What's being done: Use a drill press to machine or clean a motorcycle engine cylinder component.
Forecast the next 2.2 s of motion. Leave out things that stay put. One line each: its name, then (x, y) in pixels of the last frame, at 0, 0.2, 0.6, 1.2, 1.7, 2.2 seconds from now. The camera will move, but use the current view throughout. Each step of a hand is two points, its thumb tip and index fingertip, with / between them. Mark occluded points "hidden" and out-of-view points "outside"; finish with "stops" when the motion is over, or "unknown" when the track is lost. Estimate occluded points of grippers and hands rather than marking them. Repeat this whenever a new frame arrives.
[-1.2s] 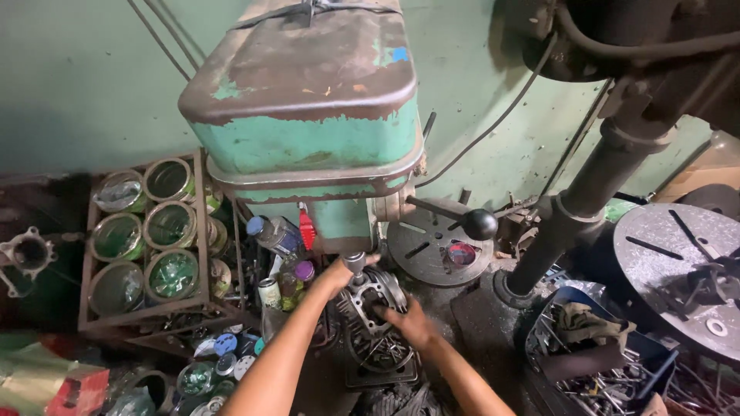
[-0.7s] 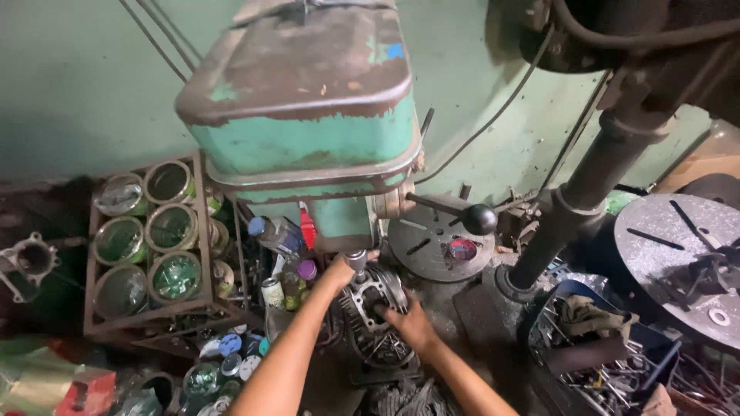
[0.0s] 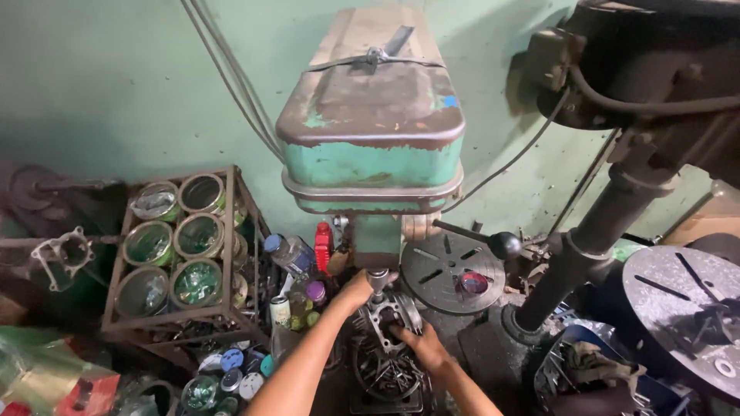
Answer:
left hand: (395, 278)/(388, 276) (390, 278)/(385, 278) (389, 280)/(384, 277) (317, 194)/(294, 163) (311, 193)/(279, 165) (352, 302)/(379, 308)

